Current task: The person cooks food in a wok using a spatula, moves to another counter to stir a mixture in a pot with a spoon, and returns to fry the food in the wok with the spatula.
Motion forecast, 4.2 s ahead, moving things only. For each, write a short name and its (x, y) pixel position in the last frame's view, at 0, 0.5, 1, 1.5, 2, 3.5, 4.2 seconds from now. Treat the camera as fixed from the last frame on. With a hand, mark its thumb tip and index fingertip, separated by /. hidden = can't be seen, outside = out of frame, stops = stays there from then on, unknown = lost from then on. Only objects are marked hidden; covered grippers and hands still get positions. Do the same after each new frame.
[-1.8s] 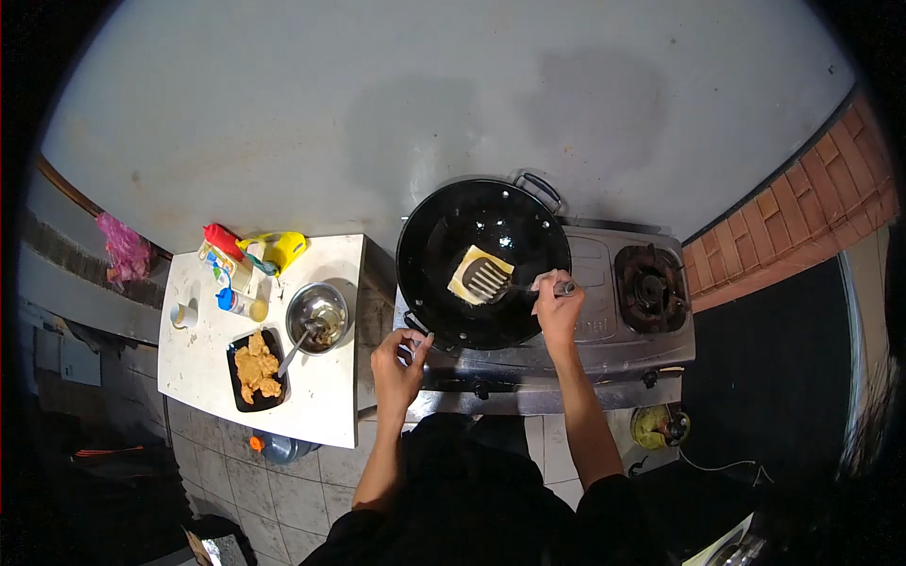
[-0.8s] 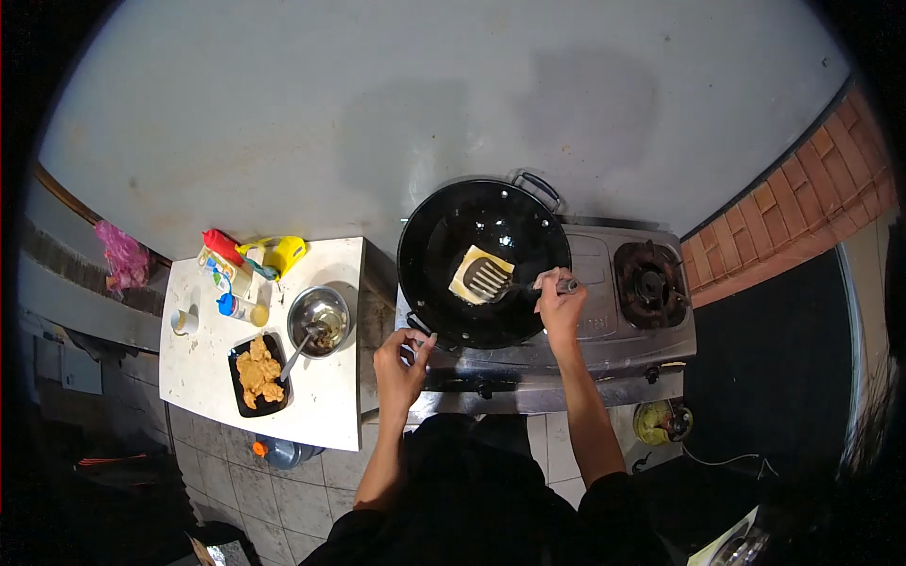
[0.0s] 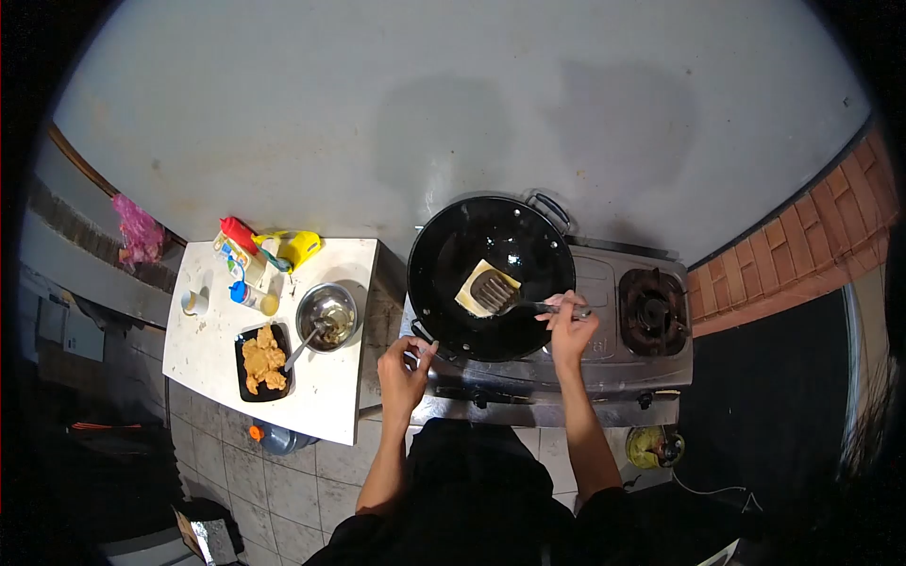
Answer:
slotted metal spatula: (520, 301) (555, 296) (517, 305) (515, 303) (515, 304) (520, 294) (515, 296)
right hand: (568, 292)/(553, 301) (590, 283)/(576, 295) (549, 291)/(546, 304) (537, 292)/(550, 304) (538, 294)/(552, 305) (558, 269)/(547, 285) (536, 282)/(548, 294)

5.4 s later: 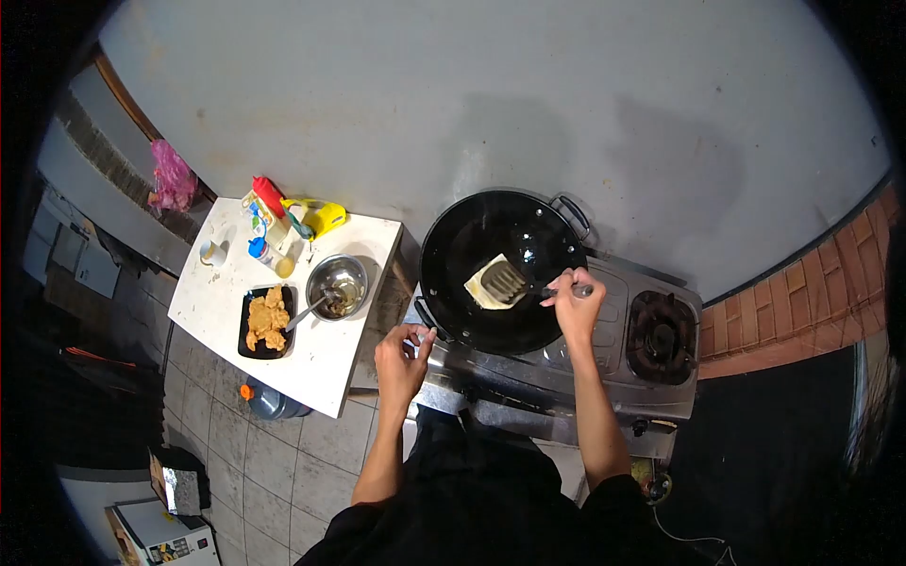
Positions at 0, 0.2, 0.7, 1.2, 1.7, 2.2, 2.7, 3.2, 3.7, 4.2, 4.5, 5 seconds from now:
slotted metal spatula: (528, 289) (525, 293) (524, 294) (522, 295) (523, 295) (523, 285) (525, 289) (524, 287) (523, 285) (518, 295) (511, 293) (509, 290)
right hand: (565, 272)/(556, 285) (550, 281)/(557, 297) (550, 285)/(560, 299) (548, 283)/(560, 296) (547, 282)/(558, 297) (563, 256)/(557, 274) (553, 272)/(564, 290) (555, 278)/(565, 290) (555, 268)/(555, 290) (550, 280)/(553, 304) (535, 281)/(542, 301) (531, 277)/(541, 296)

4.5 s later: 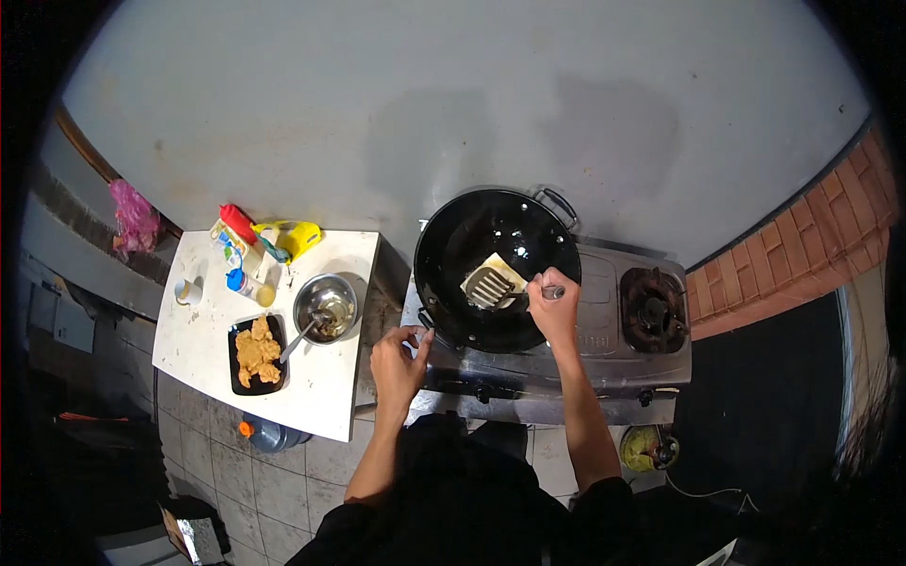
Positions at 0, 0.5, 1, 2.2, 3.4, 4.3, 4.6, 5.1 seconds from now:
slotted metal spatula: (511, 291) (512, 289) (507, 284) (511, 269) (520, 272) (533, 277) (556, 283) (538, 269)
right hand: (533, 276)/(544, 295) (531, 273)/(544, 291) (516, 265)/(528, 275) (522, 238)/(531, 252) (536, 241)/(542, 253) (557, 249)/(566, 267) (566, 251)/(581, 265) (536, 239)/(550, 249)

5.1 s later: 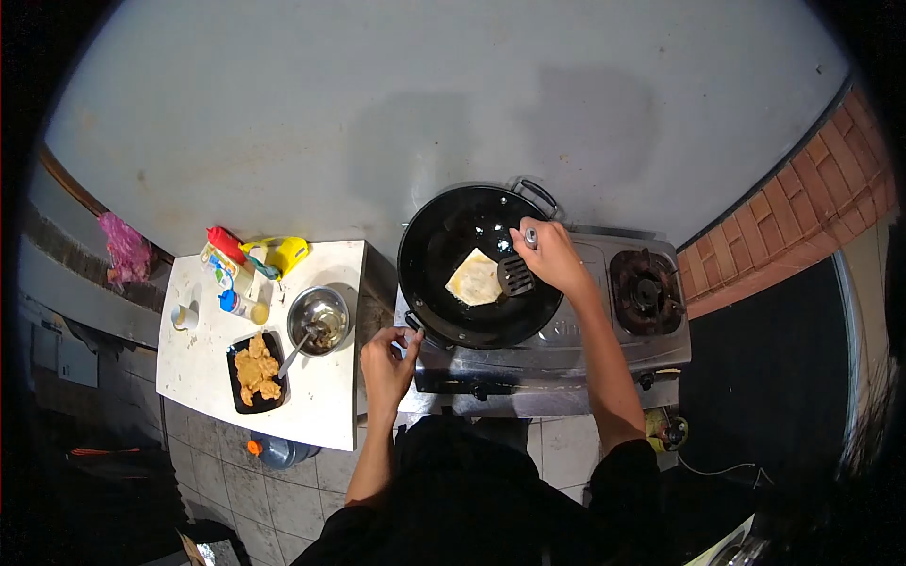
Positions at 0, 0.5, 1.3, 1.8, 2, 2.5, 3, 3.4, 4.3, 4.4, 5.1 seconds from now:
slotted metal spatula: (520, 262) (509, 247) (495, 249) (490, 251) (489, 251) (506, 253) (500, 290) (499, 293) (533, 274) (528, 272) (519, 266)
right hand: (514, 232)/(530, 240) (491, 215)/(506, 217) (472, 237)/(498, 230) (469, 244)/(490, 235) (467, 244)/(488, 236) (509, 214)/(524, 229) (520, 283)/(532, 295) (513, 286)/(528, 297) (532, 258)/(552, 260) (524, 252)/(542, 254) (509, 253)/(516, 239)

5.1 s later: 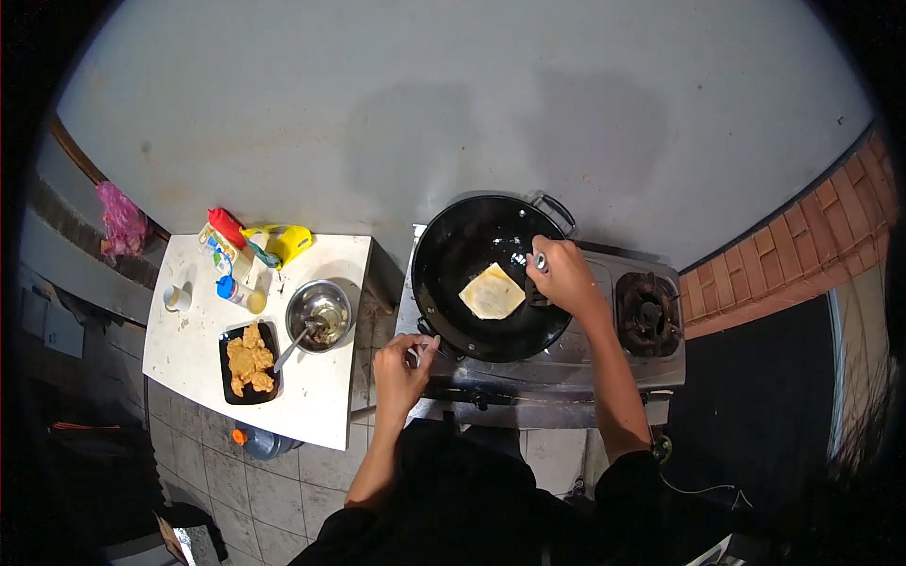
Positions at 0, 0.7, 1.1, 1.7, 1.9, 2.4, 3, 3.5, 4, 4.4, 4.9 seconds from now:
folded square pastry: (491, 293) (491, 291) (487, 289) (490, 287) (492, 288) (492, 287) (475, 286) (482, 287) (470, 284) (462, 279) (461, 281)
right hand: (530, 269)/(537, 256) (539, 255)/(554, 256) (553, 251)/(572, 260) (545, 263)/(563, 270) (539, 266)/(557, 274) (544, 259)/(558, 267) (555, 255)/(568, 270) (550, 254)/(564, 268) (559, 268)/(562, 288) (566, 271)/(564, 290) (558, 273)/(558, 292)

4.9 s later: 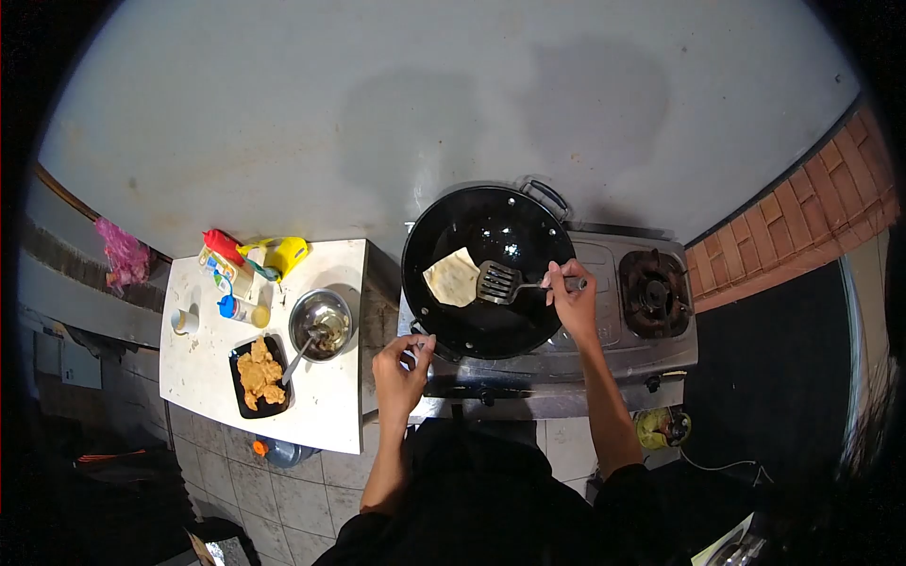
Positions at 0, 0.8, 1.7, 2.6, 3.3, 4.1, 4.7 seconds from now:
slotted metal spatula: (522, 286) (548, 286) (525, 282) (530, 290) (545, 286) (537, 279) (529, 276)
folded square pastry: (453, 279) (478, 281) (455, 283) (458, 279) (479, 279) stops
right hand: (552, 262)/(553, 281) (559, 267)/(570, 284) (552, 248)/(556, 271) (573, 262)/(571, 283) (560, 273)/(568, 284) (559, 258)/(569, 273) (546, 267)/(558, 277)

